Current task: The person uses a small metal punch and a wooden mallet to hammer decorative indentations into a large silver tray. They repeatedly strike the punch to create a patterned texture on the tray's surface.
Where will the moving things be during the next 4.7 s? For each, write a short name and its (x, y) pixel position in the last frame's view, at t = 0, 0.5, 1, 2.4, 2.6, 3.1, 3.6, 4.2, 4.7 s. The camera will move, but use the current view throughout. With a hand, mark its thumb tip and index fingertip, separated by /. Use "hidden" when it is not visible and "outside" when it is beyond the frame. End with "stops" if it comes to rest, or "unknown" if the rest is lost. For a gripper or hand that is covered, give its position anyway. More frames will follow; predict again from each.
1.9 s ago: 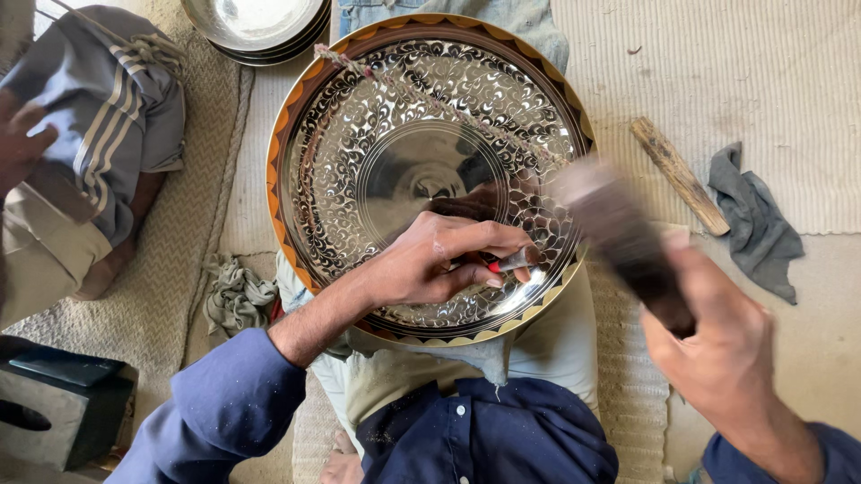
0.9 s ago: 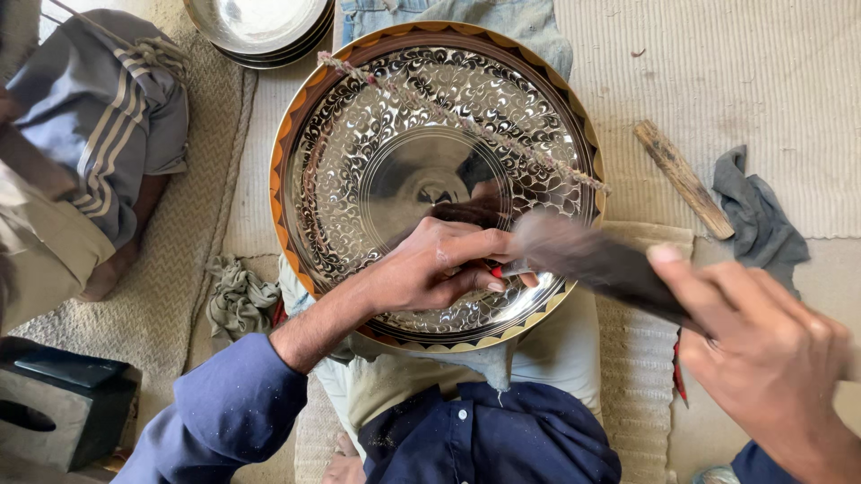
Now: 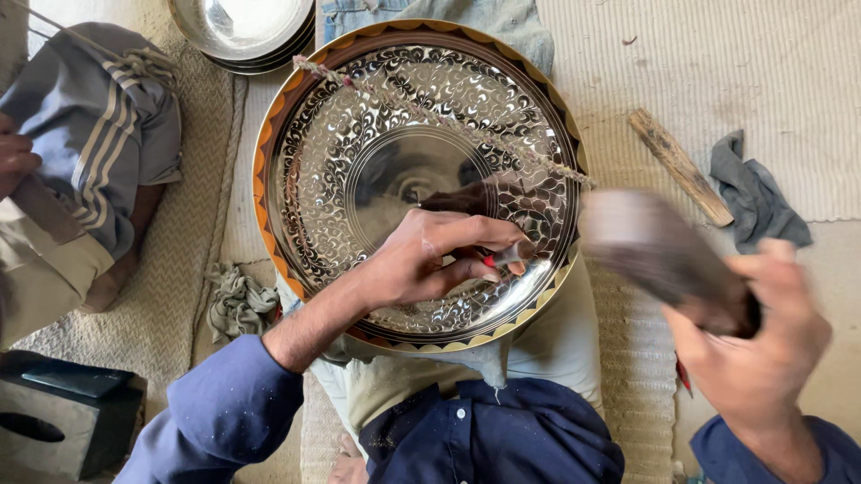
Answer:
small metal punch with red band: (502, 258) (497, 262) (501, 260) (507, 260) (501, 243) (491, 242) (395, 258) (402, 284) (406, 289)
dark wooden mallet: (673, 263) (625, 271) (681, 241) (645, 264) (722, 241) (609, 249) (627, 279) (622, 270) (562, 235)
left hand: (490, 275)/(517, 231) (493, 283)/(516, 241) (490, 282)/(518, 239) (489, 276)/(521, 237) (496, 265)/(511, 219) (492, 254)/(506, 213) (419, 279)/(394, 237) (426, 303)/(383, 260) (431, 308)/(391, 267)
right hand: (671, 292)/(729, 255) (651, 300)/(649, 232) (664, 302)/(674, 226) (698, 293)/(711, 221) (710, 283)/(756, 230) (667, 298)/(655, 225) (574, 323)/(610, 307) (611, 338)/(654, 278) (604, 294)/(607, 198)

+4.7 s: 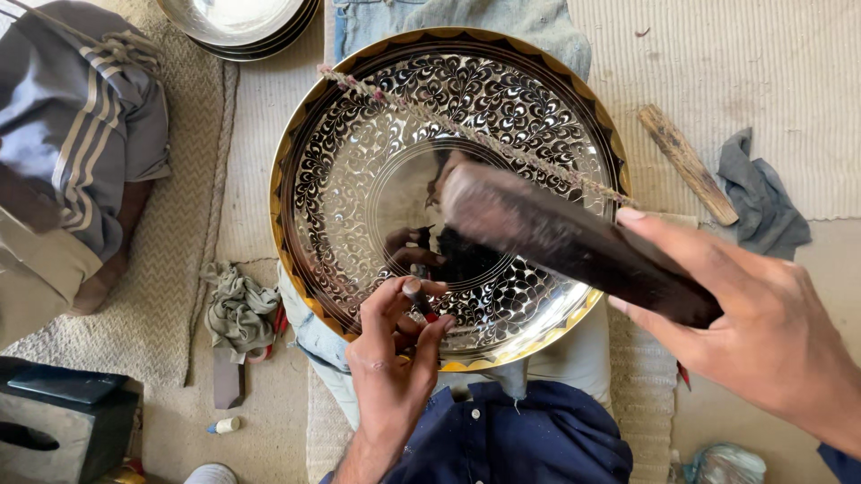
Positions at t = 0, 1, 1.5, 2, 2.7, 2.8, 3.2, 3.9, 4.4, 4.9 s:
small metal punch with red band: (420, 301) (423, 294) (424, 296) (423, 295) (420, 297) (414, 298) (391, 296) (388, 318) (522, 259) (543, 291)
dark wooden mallet: (585, 249) (551, 243) (576, 262) (547, 242) (575, 260) (559, 234) (570, 267) (728, 311) (722, 344) (733, 347)
left hand: (445, 319)/(405, 279) (444, 315)/(405, 274) (443, 315)/(404, 273) (441, 318)/(407, 273) (438, 314)/(404, 271) (439, 313)/(403, 274) (426, 304)/(375, 269) (423, 324)/(371, 296) (523, 292)/(541, 233) (525, 305)/(569, 274)
right hand: (627, 308)/(636, 214) (633, 286)/(540, 221) (635, 275)/(534, 219) (633, 286)/(537, 211) (645, 271)/(537, 217) (630, 270)/(550, 189) (629, 287)/(536, 219) (618, 332)/(679, 296) (619, 375)/(669, 337) (655, 376)/(724, 345)

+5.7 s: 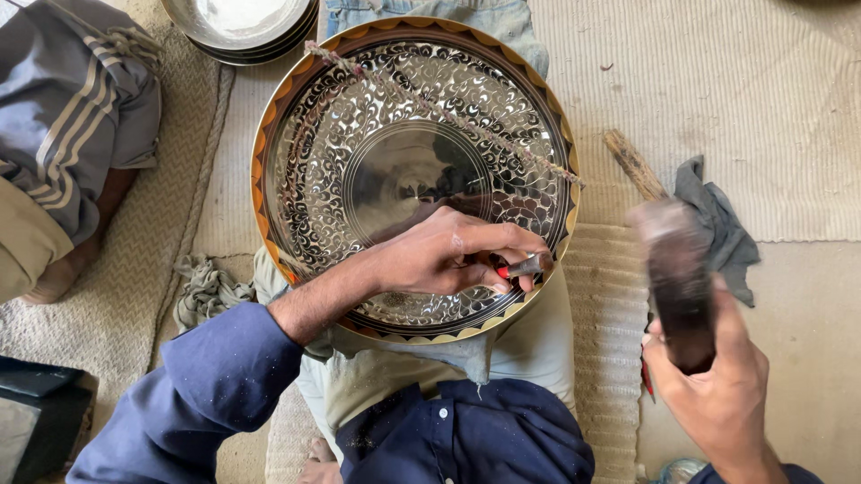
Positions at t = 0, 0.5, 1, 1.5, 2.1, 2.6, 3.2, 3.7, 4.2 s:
small metal punch with red band: (518, 268) (519, 270) (522, 270) (524, 271) (525, 260) (529, 259) stops
dark wooden mallet: (679, 289) (637, 305) (701, 285) (658, 298) (756, 285) (679, 285) (648, 283) (663, 270) (688, 262)
left hand: (506, 286)/(549, 250) (506, 288)/(550, 251) (504, 286)/(550, 251) (508, 290)/(550, 252) (510, 285)/(546, 237) (514, 278)/(551, 234) (515, 283)/(557, 244) (516, 278)/(550, 230) (514, 279)/(548, 232)
right hand: (654, 341)/(686, 286) (671, 337)/(702, 281) (687, 336)/(712, 275) (700, 337)/(699, 271) (691, 321)/(751, 280) (693, 327)/(742, 273) (679, 337)/(693, 269) (675, 319)/(724, 248) (694, 313)/(726, 240)

